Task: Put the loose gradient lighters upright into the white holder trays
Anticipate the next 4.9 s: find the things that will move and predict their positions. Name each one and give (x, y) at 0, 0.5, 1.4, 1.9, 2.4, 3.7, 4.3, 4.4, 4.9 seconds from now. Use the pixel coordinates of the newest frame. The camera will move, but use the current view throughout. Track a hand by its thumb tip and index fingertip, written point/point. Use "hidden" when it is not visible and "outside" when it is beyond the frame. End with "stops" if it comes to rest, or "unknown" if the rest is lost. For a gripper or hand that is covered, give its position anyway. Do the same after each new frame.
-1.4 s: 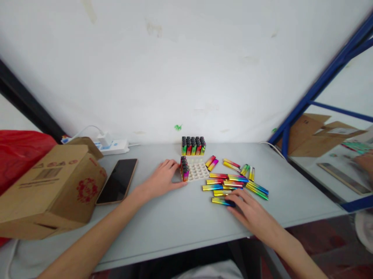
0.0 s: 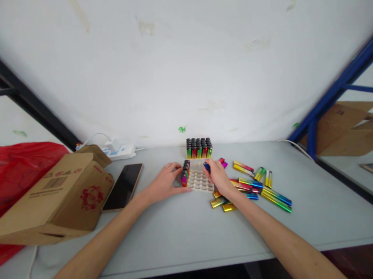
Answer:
blue-gold gradient lighter: (207, 167) (197, 165) (193, 167) (193, 166) (193, 166) (193, 166) (193, 166) (193, 166) hidden
magenta-gold gradient lighter: (224, 166) (224, 166) (224, 166) (224, 166) (220, 161) (211, 167) (200, 175) (199, 173) (193, 169)
right hand: (204, 157)/(208, 174) (197, 162)/(197, 159) (192, 173)/(191, 167) (215, 167)/(219, 152) (218, 162)/(214, 150) (203, 165)/(210, 173) (199, 166)/(201, 174) (199, 166)/(203, 175) (191, 169)/(195, 169)

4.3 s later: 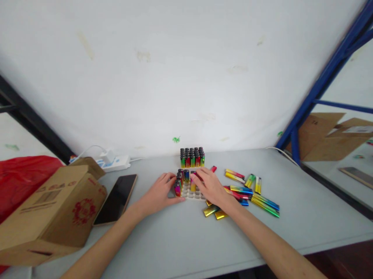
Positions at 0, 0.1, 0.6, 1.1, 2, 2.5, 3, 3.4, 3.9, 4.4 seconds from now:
magenta-gold gradient lighter: (193, 184) (193, 182) (187, 178) stops
red-gold gradient lighter: (235, 174) (235, 174) (235, 174) (235, 174) (229, 171) (225, 169) (201, 166) (197, 172) (201, 178) (201, 176)
right hand: (192, 175)/(195, 183) (192, 175)/(197, 184) (185, 178)/(189, 178) (195, 173)/(200, 173) (219, 175)/(219, 172) (218, 160)/(218, 159) (203, 166)/(201, 163) (197, 172)/(195, 168) (197, 166)/(201, 184) (199, 165)/(195, 179)

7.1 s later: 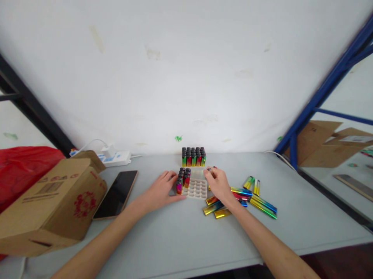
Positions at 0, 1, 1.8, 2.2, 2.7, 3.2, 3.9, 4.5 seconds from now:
silver-gold gradient lighter: (210, 174) (197, 185) (189, 183) stops
silver-gold gradient lighter: (257, 188) (257, 188) (257, 188) (257, 188) (257, 188) (249, 171) (210, 170) (194, 185)
right hand: (204, 170)/(211, 181) (193, 179)/(196, 186) (181, 187)/(188, 183) (184, 186)/(194, 188) (256, 175)/(260, 169) (245, 162)/(243, 165) (209, 164)/(212, 176) (190, 180)/(194, 181)

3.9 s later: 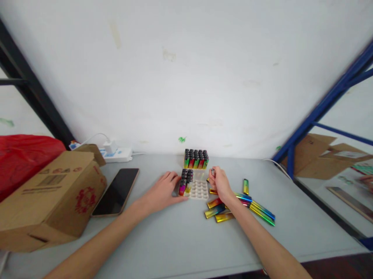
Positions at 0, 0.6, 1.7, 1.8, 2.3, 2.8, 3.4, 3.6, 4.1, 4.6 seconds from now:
silver-gold gradient lighter: (213, 173) (199, 187) (190, 189) stops
red-gold gradient lighter: (215, 175) (215, 175) (215, 175) (213, 176) (217, 170) (229, 160) (219, 170) (216, 173) (204, 171) (196, 175)
right hand: (212, 167)/(214, 180) (195, 182)/(197, 184) (217, 172)/(213, 165) (217, 176)/(211, 171) (214, 171)/(213, 170) (226, 159)/(225, 160) unknown

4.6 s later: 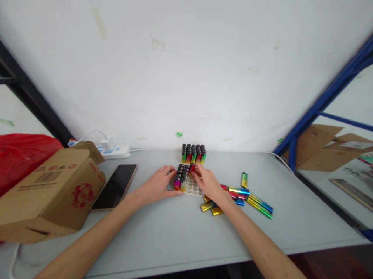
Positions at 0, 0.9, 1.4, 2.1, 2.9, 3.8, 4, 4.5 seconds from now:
green-gold gradient lighter: (244, 181) (243, 172) (242, 168) (209, 167) (195, 175) (192, 173) stops
right hand: (192, 173)/(191, 171) (218, 164)/(217, 163) (237, 172)/(237, 170) (201, 164)/(204, 174) (193, 176)/(198, 181) (189, 180)/(198, 185) (196, 177)/(203, 181) (228, 168)/(226, 164)

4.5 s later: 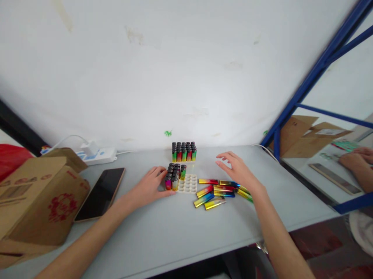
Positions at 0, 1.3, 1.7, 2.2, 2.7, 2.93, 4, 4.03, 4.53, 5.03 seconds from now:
blue-gold gradient lighter: (251, 192) (251, 192) (251, 192) (237, 178) (214, 151) (192, 160) (185, 173) (185, 173) (178, 175) (178, 174)
right hand: (218, 163)/(216, 159) (230, 171)/(226, 159) (247, 179)/(245, 169) (239, 180)/(238, 178) (212, 149)/(209, 150) (186, 157)/(189, 167) (181, 172)/(188, 179) (182, 171)/(188, 178) (177, 181)/(185, 182) (220, 166)/(219, 165)

